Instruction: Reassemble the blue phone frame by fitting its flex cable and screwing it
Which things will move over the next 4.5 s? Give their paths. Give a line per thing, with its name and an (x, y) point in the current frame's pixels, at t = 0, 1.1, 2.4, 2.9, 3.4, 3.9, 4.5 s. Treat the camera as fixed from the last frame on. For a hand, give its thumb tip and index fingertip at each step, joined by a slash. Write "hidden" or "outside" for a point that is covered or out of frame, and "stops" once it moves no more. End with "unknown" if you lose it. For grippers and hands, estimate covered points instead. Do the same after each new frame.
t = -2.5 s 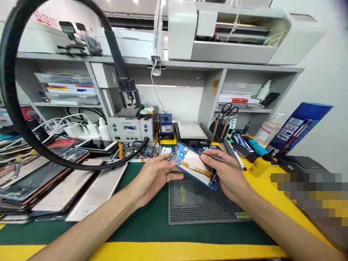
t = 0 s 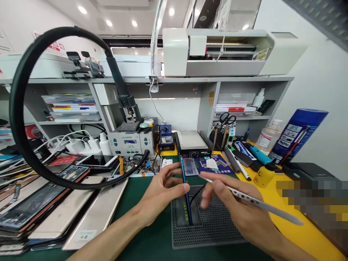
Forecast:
blue phone frame: (186, 190) (188, 196) (177, 176) (162, 169) (166, 172) (166, 170) (160, 164)
metal tweezers: (253, 201) (235, 197) (238, 205) hidden hidden hidden hidden
yellow squeeze bottle with needle tip: (264, 176) (264, 176) (237, 166) (187, 181) (192, 187) (194, 188) (195, 188)
left hand: (189, 183)/(183, 164) (190, 188)/(186, 173) (175, 176)/(169, 157) (164, 171)/(164, 149) (168, 175)/(168, 154) (167, 173)/(167, 153) (159, 164)/(160, 145)
right hand: (213, 182)/(200, 177) (195, 178)/(192, 181) (228, 172)/(230, 167) (184, 191)/(183, 183) (187, 196)/(186, 188) (189, 197)/(187, 190) (190, 198)/(185, 188)

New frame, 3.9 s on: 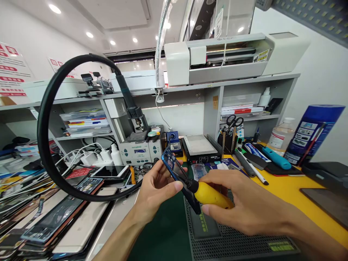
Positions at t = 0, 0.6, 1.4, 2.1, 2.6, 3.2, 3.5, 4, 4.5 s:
blue phone frame: (180, 179) (174, 173) (182, 180) (175, 177) (172, 175) (173, 176) (177, 180) stops
left hand: (182, 182)/(179, 161) (173, 173)/(172, 154) (184, 184)/(180, 162) (175, 176)/(175, 156) (171, 175)/(170, 152) (170, 173)/(173, 154) (176, 182)/(177, 158) (177, 180)/(180, 162) (177, 180)/(179, 161)

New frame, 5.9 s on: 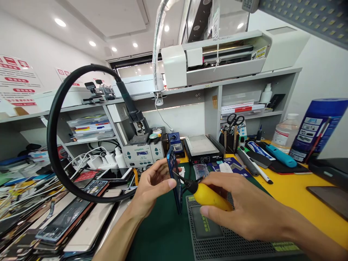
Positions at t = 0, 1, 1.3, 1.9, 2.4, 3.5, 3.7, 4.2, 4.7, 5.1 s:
left hand: (175, 180)/(176, 159) (171, 175)/(173, 157) (171, 174)/(172, 154) (177, 184)/(179, 160) (179, 186)/(181, 163) (173, 182)/(175, 157) (170, 180)/(172, 154) (168, 177)/(170, 153) (177, 185)/(179, 160) (178, 186)/(181, 161)
right hand: (203, 207)/(202, 198) (205, 212)/(206, 204) (207, 213)/(204, 203) (205, 211)/(203, 200) (206, 213)/(204, 202) (209, 217)/(210, 208) (208, 217)/(209, 209) (210, 217)/(210, 210) (206, 215)/(204, 204) (208, 216)/(207, 206)

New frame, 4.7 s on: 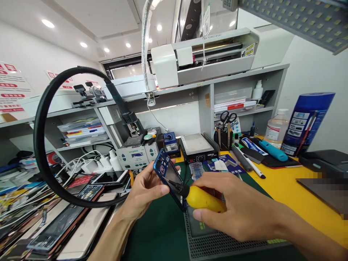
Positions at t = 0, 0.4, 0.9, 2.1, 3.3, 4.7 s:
blue phone frame: (171, 178) (171, 179) (171, 178) (156, 167) (176, 187) (193, 184)
yellow squeeze bottle with needle tip: (203, 199) (203, 199) (203, 199) (209, 165) (281, 166) (281, 166)
left hand: (169, 185)/(171, 160) (170, 186)/(173, 161) (170, 186)/(172, 162) (155, 162)/(152, 152) (174, 185)/(172, 169) (184, 198)/(176, 165)
right hand: (197, 213)/(196, 202) (199, 214)/(198, 204) (198, 213)/(196, 203) (204, 171)/(208, 167) (327, 177)/(323, 167) (213, 208)/(191, 170)

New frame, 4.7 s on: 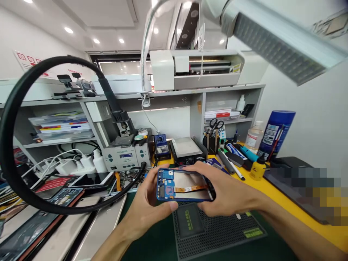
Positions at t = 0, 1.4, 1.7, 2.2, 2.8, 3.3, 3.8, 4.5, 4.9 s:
blue phone frame: (185, 186) (190, 188) (190, 189) (190, 189) (190, 189) (191, 188) (190, 188) (190, 189) (189, 192)
left hand: (177, 199)/(169, 167) (178, 205)/(171, 171) (181, 204)/(173, 171) (181, 205)/(173, 171) (178, 206)/(173, 172) (178, 205)/(172, 171) (178, 206)/(172, 171) (179, 207)/(172, 173) (179, 207)/(177, 176)
right hand: (203, 208)/(183, 172) (200, 201)/(189, 169) (199, 201)/(189, 171) (199, 200)/(189, 172) (199, 200)/(188, 171) (199, 201)/(189, 172) (199, 200)/(188, 172) (198, 202)/(188, 173) (197, 205)/(187, 175)

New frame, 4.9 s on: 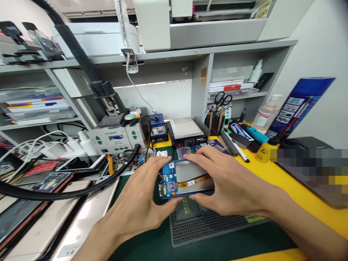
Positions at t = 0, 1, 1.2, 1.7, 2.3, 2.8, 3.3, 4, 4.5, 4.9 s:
blue phone frame: (186, 178) (177, 177) (177, 175) (176, 175) (175, 168) (172, 163) (175, 168) (178, 169) stops
metal tweezers: hidden (235, 183) (231, 166) (219, 168) (250, 116) (223, 149) (246, 192) (247, 192) (246, 190) (253, 198)
left hand: (174, 194)/(172, 160) (171, 190)/(168, 158) (170, 189)/(168, 162) (171, 188)/(167, 160) (172, 187)/(163, 156) (171, 185)/(155, 151) (176, 190)/(157, 151) (178, 191)/(159, 153) stops
right hand: (196, 192)/(185, 159) (222, 166)/(224, 165) (218, 154)/(219, 154) (210, 164)/(206, 157) (239, 129)/(225, 124) (208, 159)/(208, 158) (197, 191)/(201, 193) (197, 191)/(202, 193) (197, 188)/(204, 191) (198, 191)/(203, 194)

